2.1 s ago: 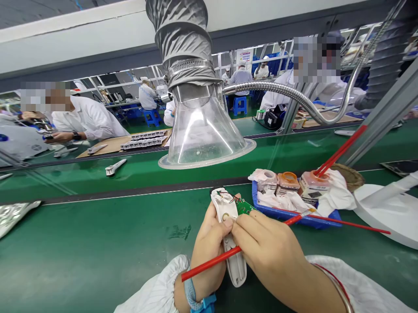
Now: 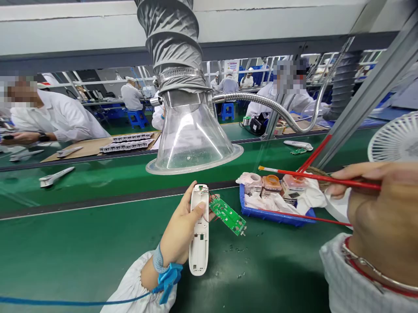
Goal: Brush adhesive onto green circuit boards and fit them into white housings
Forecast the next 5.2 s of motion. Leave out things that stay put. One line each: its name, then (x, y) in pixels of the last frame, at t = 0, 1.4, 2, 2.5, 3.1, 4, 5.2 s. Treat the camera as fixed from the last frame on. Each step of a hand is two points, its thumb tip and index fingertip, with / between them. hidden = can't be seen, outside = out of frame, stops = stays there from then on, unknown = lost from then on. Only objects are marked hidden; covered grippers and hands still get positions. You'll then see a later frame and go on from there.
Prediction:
white plastic housing: (199, 230) (195, 216) (189, 208) (188, 209) (206, 222) (206, 227) (213, 248)
green circuit board with display: (228, 216) (215, 197) (208, 192) (207, 192) (233, 217) (224, 235) (221, 235)
red-handled brush: (323, 178) (253, 288) (321, 223) (282, 201) (274, 202) stops
left hand: (208, 200)/(196, 182) (187, 188)/(194, 182) (182, 184)/(191, 181) (180, 186)/(189, 182) (204, 192)/(205, 180) (207, 198)/(203, 189) (220, 216)/(217, 201)
right hand: (389, 166)/(369, 188) (241, 282)/(239, 251) (320, 242)/(304, 236) (288, 195)/(290, 200) (253, 201)/(246, 207) (216, 247)/(219, 230) (217, 240)/(220, 229)

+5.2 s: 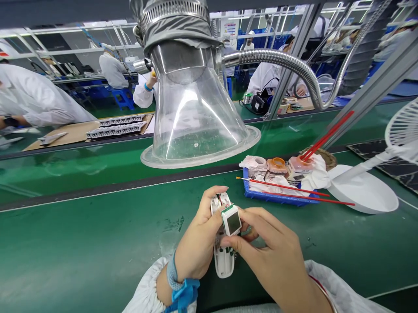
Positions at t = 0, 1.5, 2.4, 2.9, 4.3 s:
white plastic housing: (223, 238) (228, 230) (228, 239) (229, 238) (222, 219)
green circuit board with display: (231, 225) (227, 222) (228, 228) (228, 228) (222, 211)
left hand: (229, 206)/(224, 189) (232, 212)/(220, 194) (233, 213)/(220, 190) (235, 214)/(222, 194) (225, 201)/(213, 184)
right hand: (227, 231)/(229, 220) (240, 224)/(233, 232) (239, 230)/(234, 215) (241, 233)/(237, 218) (218, 226)/(213, 213)

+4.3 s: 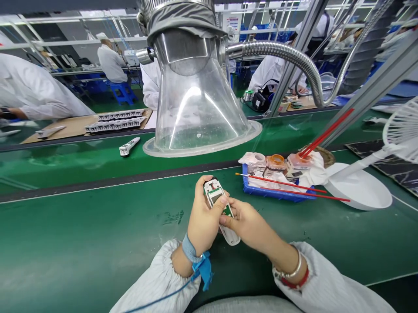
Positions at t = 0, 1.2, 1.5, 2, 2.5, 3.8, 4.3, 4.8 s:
white plastic housing: (221, 211) (222, 221) (223, 225) (222, 210) (225, 210) (226, 209) (221, 207) (229, 225)
green circuit board with display: (221, 204) (221, 200) (223, 201) (221, 201) (225, 203) (226, 206) (221, 202) (226, 223)
left hand: (225, 194)/(213, 178) (231, 191)/(221, 177) (232, 194)/(224, 181) (225, 182)/(211, 167) (233, 190)/(219, 171) (232, 192)/(222, 177) (226, 192)/(218, 175) (233, 216)/(216, 183)
right hand: (217, 218)/(213, 206) (230, 224)/(229, 233) (231, 226)/(230, 237) (240, 213)/(242, 201) (219, 219)/(220, 228) (219, 211)/(221, 209) (213, 210)/(214, 206) (228, 229)/(216, 221)

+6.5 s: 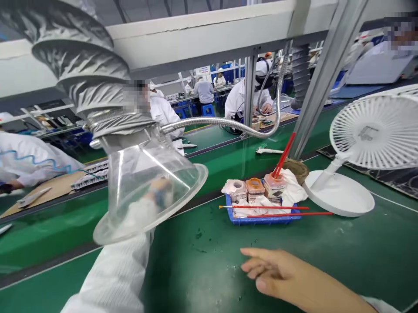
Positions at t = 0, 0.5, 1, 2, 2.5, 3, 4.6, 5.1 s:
white plastic housing: (270, 151) (270, 151) (270, 151) (251, 156) (206, 159) (118, 304) outside outside
green circuit board with display: (261, 150) (261, 150) (261, 150) (261, 150) (225, 150) (149, 261) outside outside
right hand: (257, 282)/(242, 253) (297, 271)/(278, 257) (285, 213)/(280, 214) unknown

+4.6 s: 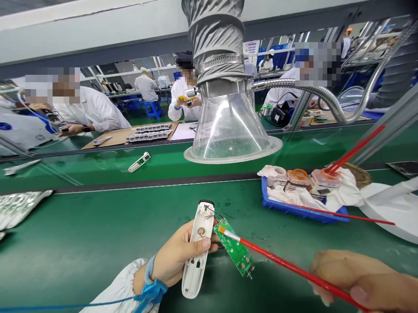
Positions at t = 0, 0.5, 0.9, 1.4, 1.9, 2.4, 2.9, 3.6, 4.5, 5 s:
white plastic housing: (198, 250) (199, 253) (198, 251) (201, 244) (225, 243) (230, 232) (233, 230) (238, 234) (241, 226) (238, 232)
green circuit board with display: (234, 249) (236, 261) (233, 248) (232, 233) (255, 241) (254, 239) (247, 237) (248, 232) (255, 231) (251, 227)
left hand: (213, 241)/(216, 230) (212, 251)/(218, 236) (208, 241)/(213, 225) (205, 231)/(203, 225) (221, 216)/(231, 219) (224, 212)/(221, 197) (230, 204)/(235, 217) (239, 213)/(242, 216) (242, 228)/(257, 220) (242, 220)/(253, 218)

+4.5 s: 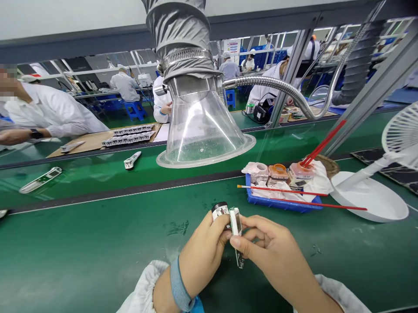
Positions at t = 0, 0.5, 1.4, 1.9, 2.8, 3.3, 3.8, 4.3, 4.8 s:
white plastic housing: (221, 230) (219, 237) (219, 240) (218, 242) (223, 246) (222, 244) (224, 238) stops
green circuit board with display: (236, 232) (233, 229) (237, 233) (230, 230) (239, 227) (230, 234) (229, 234) (225, 230) (221, 231)
left hand: (225, 230)/(240, 220) (225, 221)/(236, 218) (227, 227)/(230, 203) (222, 221)/(233, 216) (227, 225)/(235, 210) (218, 211)/(213, 192) (216, 215)/(216, 195) (227, 223)/(213, 198) (222, 216)/(211, 195)
right hand: (232, 237)/(229, 229) (229, 234)/(227, 224) (232, 238)/(229, 223) (228, 239)/(226, 226) (234, 227)/(232, 219) (228, 242)/(229, 231) (229, 239)/(230, 228) (239, 240)/(226, 234) (229, 238)/(229, 220)

